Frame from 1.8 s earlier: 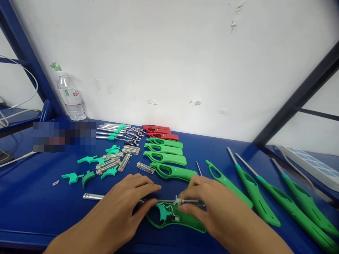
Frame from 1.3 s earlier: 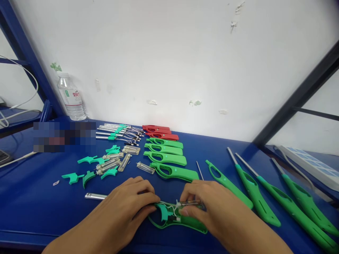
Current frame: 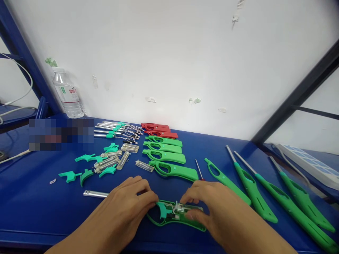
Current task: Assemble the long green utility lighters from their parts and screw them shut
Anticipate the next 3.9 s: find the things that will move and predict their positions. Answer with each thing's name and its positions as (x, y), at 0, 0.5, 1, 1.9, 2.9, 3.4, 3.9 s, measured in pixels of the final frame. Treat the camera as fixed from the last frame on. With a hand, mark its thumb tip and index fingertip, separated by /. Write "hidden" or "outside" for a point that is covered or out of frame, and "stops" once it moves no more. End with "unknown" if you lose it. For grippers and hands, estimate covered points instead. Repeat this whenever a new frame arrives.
left hand: (145, 196)/(154, 209) (147, 196)/(155, 209) (148, 195)/(155, 207) (146, 194)/(156, 207) (143, 197)/(157, 210) (142, 200)/(158, 210) (138, 203)/(156, 213)
right hand: (188, 209)/(179, 210) (192, 214)/(181, 218) (186, 210)/(179, 214) (186, 207)/(181, 216) (193, 208)/(179, 203) (197, 209)/(178, 204) (195, 212)/(177, 204)

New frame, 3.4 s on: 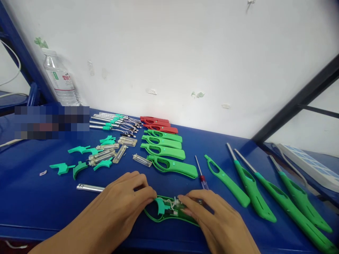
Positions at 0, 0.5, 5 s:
green lighter casing half: (228, 181) (228, 181) (173, 208)
right hand: (195, 206)/(176, 200) (193, 209)/(175, 200) (185, 219)/(174, 203)

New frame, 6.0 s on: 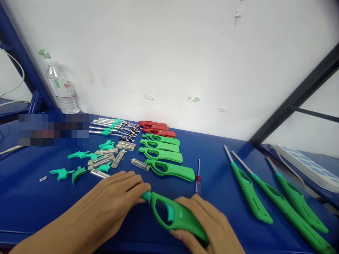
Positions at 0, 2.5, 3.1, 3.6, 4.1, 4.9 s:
long green utility lighter with metal barrel: (158, 206) (147, 207) stops
small screwdriver with red and purple handle: (199, 179) (199, 179) (199, 183) (200, 183) (202, 186) (211, 191)
left hand: (125, 195)/(149, 194) (155, 218)/(166, 193) (121, 157)/(126, 156) (120, 162)/(121, 166) (119, 170)/(119, 179) unknown
right hand: (171, 228)/(172, 203) (208, 194)/(194, 195) (198, 194)/(200, 204) (197, 193)/(199, 205) (197, 194)/(198, 197) (205, 192)/(205, 204)

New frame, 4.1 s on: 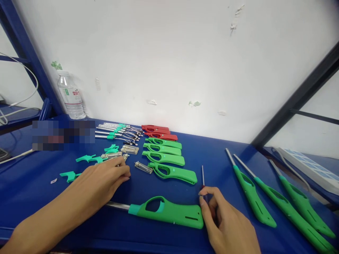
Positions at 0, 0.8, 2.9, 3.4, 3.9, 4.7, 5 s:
long green utility lighter with metal barrel: (149, 211) (149, 211) (149, 211) (149, 211) (144, 209) stops
small screwdriver with red and purple handle: (204, 189) (213, 193) hidden hidden hidden (229, 197) (229, 198)
right hand: (199, 197)/(200, 200) (207, 195)/(207, 207) unknown

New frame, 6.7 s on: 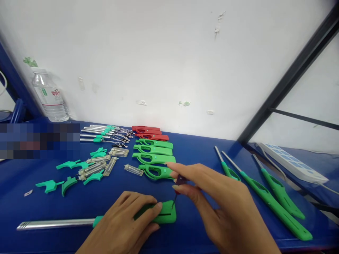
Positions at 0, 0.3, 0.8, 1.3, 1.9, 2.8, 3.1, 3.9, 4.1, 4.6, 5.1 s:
small screwdriver with red and purple handle: (179, 185) (181, 179) (188, 186) (190, 194) (185, 192) (186, 195) (188, 194) (186, 198) (185, 194) (187, 199) (185, 200)
left hand: (153, 217)/(163, 208) (154, 216)/(164, 207) (154, 214)/(164, 209) (157, 211)/(166, 208) (153, 213)/(166, 205) (153, 213)/(164, 206) (154, 214)/(166, 204) (155, 214)/(166, 204) (155, 215)/(166, 204) (154, 213)/(166, 204) (154, 213)/(166, 203)
right hand: (185, 183)/(164, 167) (179, 174)/(167, 162) (190, 168)/(177, 174) (178, 177)/(194, 186) (173, 179)/(188, 182) (191, 171)/(176, 198) (179, 191)/(200, 189) (175, 187)/(184, 187) (185, 177)/(175, 195) (180, 190)/(182, 191) (179, 192)/(184, 192)

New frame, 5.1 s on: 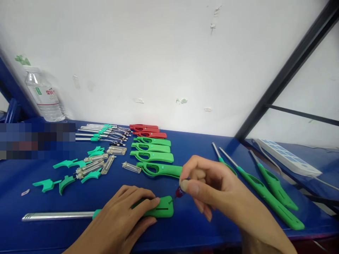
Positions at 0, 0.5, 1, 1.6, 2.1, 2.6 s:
long green utility lighter with metal barrel: (111, 213) (111, 212) (111, 212) (110, 212) (125, 203) (220, 168)
small screwdriver with red and purple handle: (179, 193) (184, 189) (208, 157) (190, 175) stops
right hand: (173, 186)/(179, 185) (163, 203)/(187, 188) (206, 151)/(218, 160) (196, 177)/(199, 180) (160, 252)/(175, 248) (228, 176)/(235, 204)

